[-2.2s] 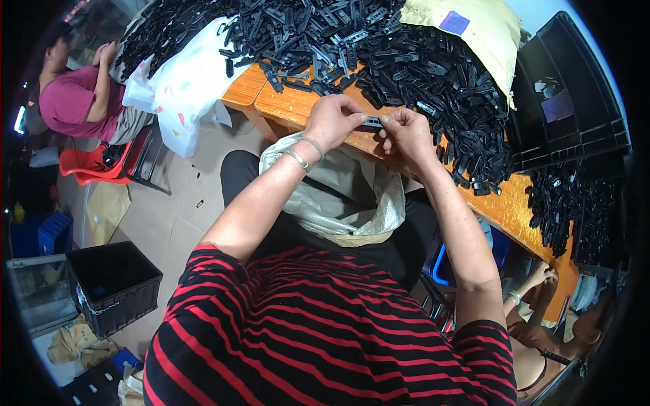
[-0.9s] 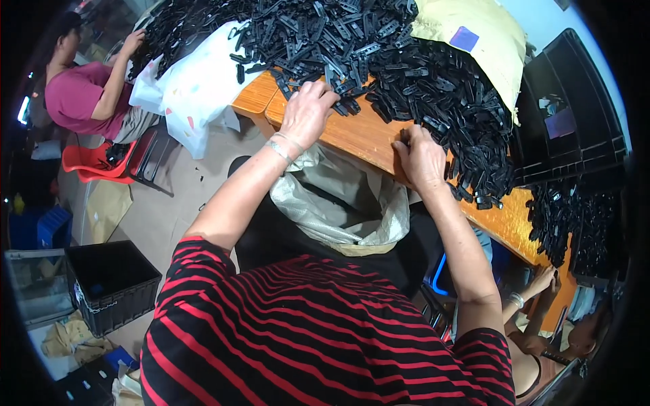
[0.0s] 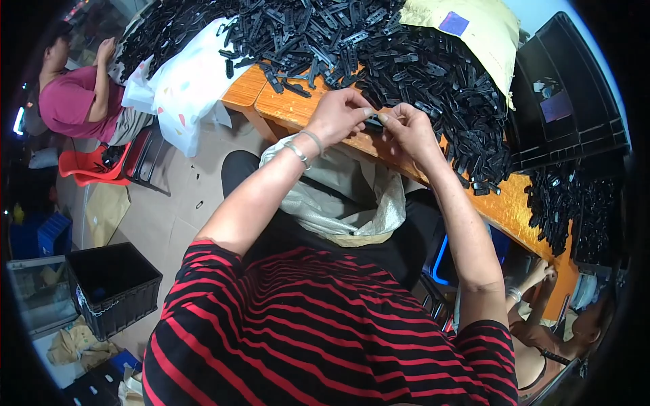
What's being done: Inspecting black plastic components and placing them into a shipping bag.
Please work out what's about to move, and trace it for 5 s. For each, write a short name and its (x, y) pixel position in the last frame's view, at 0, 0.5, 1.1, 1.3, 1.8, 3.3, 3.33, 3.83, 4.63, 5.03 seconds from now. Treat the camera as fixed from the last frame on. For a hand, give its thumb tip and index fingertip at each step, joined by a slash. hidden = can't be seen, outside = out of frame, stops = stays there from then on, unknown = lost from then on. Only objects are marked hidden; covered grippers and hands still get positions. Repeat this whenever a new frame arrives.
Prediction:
slotted black plastic strip: hidden hidden hidden hidden hidden (357, 100) (360, 103) (368, 113) (366, 117) (367, 119)
black plastic clip piece: hidden hidden hidden (379, 94) (363, 121) stops
left hand: (370, 113)/(367, 108) (366, 117)/(359, 116) (322, 97)/(325, 80) (336, 89)/(343, 77) (333, 90)/(337, 81) (348, 88)/(348, 86) (349, 91)/(349, 89) (359, 104)/(353, 95) (365, 111)/(367, 96) (358, 110)/(354, 108)
right hand: (381, 115)/(384, 123) (375, 122)/(387, 130) (382, 115)/(394, 109) (380, 100)/(388, 91) (368, 128)/(373, 118) (374, 101)/(374, 106) (373, 103)/(374, 109) (374, 112)/(378, 119) stops

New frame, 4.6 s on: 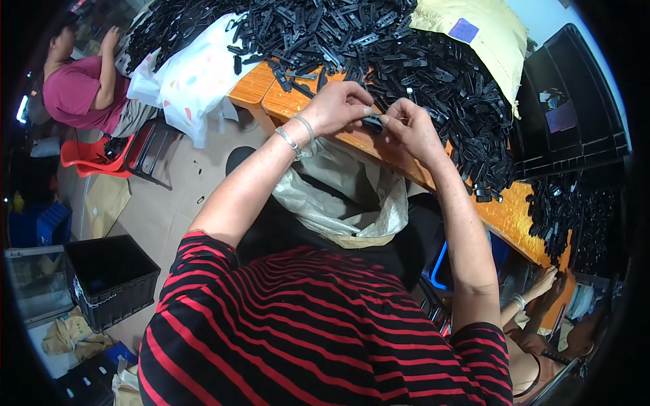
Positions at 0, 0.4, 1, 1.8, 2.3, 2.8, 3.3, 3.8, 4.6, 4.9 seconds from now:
slotted black plastic strip: hidden hidden hidden (352, 114) (377, 120) (379, 126) (374, 135) hidden hidden hidden
black plastic clip piece: hidden hidden hidden (386, 121) (376, 133) (376, 131) (373, 138) hidden hidden hidden
black plastic clip piece: hidden hidden hidden hidden hidden hidden hidden (400, 108) (376, 134) (377, 132)
left hand: (372, 113)/(374, 98) (365, 112)/(361, 110) (365, 120)/(357, 117) (343, 112)/(338, 110) (375, 112)/(371, 114) (373, 117)/(364, 115) (367, 128)/(355, 125) (365, 100)/(369, 94) (379, 119)/(376, 108) (374, 118)/(368, 116)
right hand: (382, 117)/(388, 121) (381, 119)/(388, 124) (378, 129)/(387, 132) (385, 123)/(395, 117) (380, 120)/(378, 109) (381, 122)/(392, 132) (374, 137)/(392, 143) (410, 117)/(409, 110) (391, 118)/(389, 119) (387, 125)/(391, 133)

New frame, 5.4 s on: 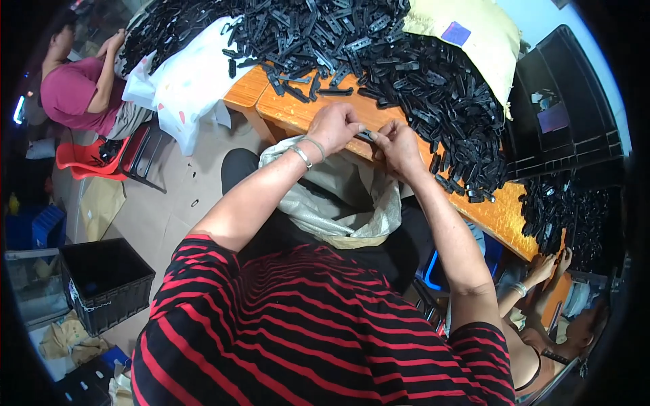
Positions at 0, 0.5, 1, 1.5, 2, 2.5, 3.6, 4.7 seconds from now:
slotted black plastic strip: (335, 92) (339, 93) (349, 105) (342, 103) (342, 109) (367, 126) hidden hidden
black plastic clip piece: hidden (382, 102) (383, 107) (360, 122) (361, 128) (364, 131) hidden hidden
slotted black plastic strip: hidden hidden hidden hidden hidden (295, 94) (297, 96) (368, 119)
black plastic clip piece: hidden hidden hidden hidden hidden (374, 106) (374, 109) (366, 129)
left hand: (359, 129)/(349, 128) (336, 101)/(334, 90) (344, 108)/(340, 102) (337, 109)/(335, 102) (344, 108)/(339, 104) (358, 115)/(353, 115) (290, 96)/(294, 88) (365, 112)/(362, 112)
right hand: (370, 135)/(379, 141) (391, 109)/(386, 99) (386, 113)/(388, 100) (359, 129)/(360, 117) (367, 114)/(365, 109) (375, 124)/(378, 130) (386, 113)/(379, 107) (381, 102)/(378, 105)

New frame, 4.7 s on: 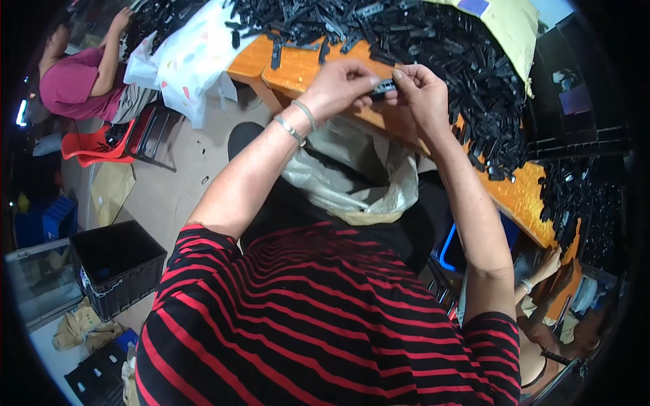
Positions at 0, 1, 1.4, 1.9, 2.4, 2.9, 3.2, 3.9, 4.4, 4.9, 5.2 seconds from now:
slotted black plastic strip: (383, 86) (372, 97) hidden hidden hidden hidden hidden hidden hidden hidden hidden
slotted black plastic strip: hidden hidden hidden (325, 59) (365, 77) (366, 91) (365, 86) hidden hidden hidden hidden
black plastic clip piece: hidden hidden (412, 76) (361, 94) (366, 93) (364, 95) (363, 90) hidden hidden hidden hidden
slotted black plastic strip: hidden hidden hidden hidden hidden hidden (350, 44) (350, 43) (347, 61) (359, 82) (358, 84)
black plastic clip piece: hidden hidden hidden hidden hidden hidden hidden (379, 61) (355, 89) stops
left hand: (379, 79)/(376, 79) (364, 91)/(355, 90) (324, 66)/(315, 57) (319, 64)/(314, 58) (363, 78)/(361, 69) (356, 83)/(349, 82) (358, 76)/(346, 75) (354, 54)/(345, 41) (342, 69)/(332, 64) (352, 81)/(345, 82) (352, 83)/(342, 83)
right hand: (396, 69)/(393, 72) (378, 93)/(384, 93) (403, 86)/(409, 81) (367, 94)/(371, 89) (380, 74)/(378, 78) (370, 90)/(378, 98) (369, 83)/(381, 93) (383, 69)/(387, 63) (361, 91)/(363, 86) (368, 76)/(370, 76) (365, 77)/(372, 83)

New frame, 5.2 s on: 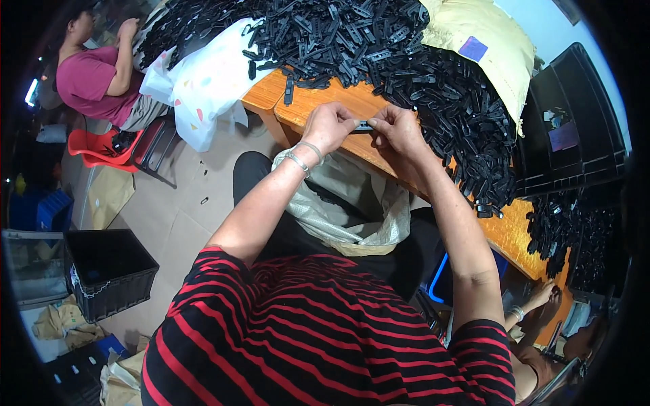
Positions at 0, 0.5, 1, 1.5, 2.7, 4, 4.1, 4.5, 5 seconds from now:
slotted black plastic strip: hidden hidden hidden hidden (352, 110) (362, 129) (362, 128) hidden hidden
black plastic clip piece: hidden hidden hidden (396, 104) (372, 128) (360, 134) (361, 132) hidden hidden
black plastic clip piece: hidden hidden hidden hidden hidden (385, 117) (385, 117) (385, 117) (369, 129)
left hand: (357, 123)/(347, 122) (354, 129)/(337, 125) (378, 80)/(384, 72) (355, 100)/(364, 97) (352, 119)/(352, 102) (357, 120)/(348, 119) (357, 119)/(348, 118) (355, 106)/(348, 98) (350, 102)/(347, 96)
right hand: (369, 118)/(375, 124) (366, 132)/(378, 138) (396, 109)/(399, 99) (394, 112)/(403, 97) (369, 134)/(375, 128) (368, 128)/(376, 137) (367, 127)/(377, 136) (373, 138)/(383, 137) (370, 133)/(377, 124)

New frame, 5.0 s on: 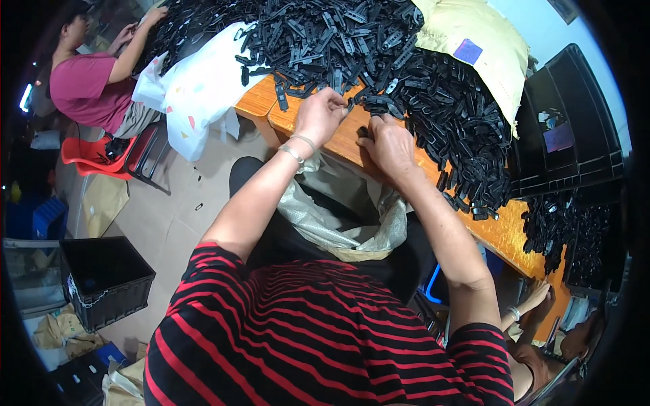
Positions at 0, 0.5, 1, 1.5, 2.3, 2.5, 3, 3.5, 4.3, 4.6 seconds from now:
slotted black plastic strip: (342, 106) (359, 127) (398, 125) (386, 124) (373, 133) (372, 136) (374, 138) (367, 147) hidden hidden
black plastic clip piece: (365, 135) (364, 139) (367, 134) (378, 136) (370, 138) (369, 140) (372, 143) (367, 149) hidden hidden
left hand: (345, 107)/(342, 101) (359, 116)/(364, 115) (375, 140)/(363, 128) (373, 128)/(374, 116) (369, 123)/(364, 121) (366, 125)/(361, 124) (367, 127)/(359, 126) (368, 147)/(357, 137) (289, 96)/(280, 90) (278, 99)/(274, 94)
right hand: (365, 138)/(372, 129) (376, 124)/(376, 104) (403, 128)/(404, 136) (389, 126)/(387, 130) (378, 128)/(383, 137) (376, 133)/(385, 139) (375, 136)/(389, 139) (376, 150)/(390, 151) (384, 115)/(394, 112) (390, 120)/(397, 116)

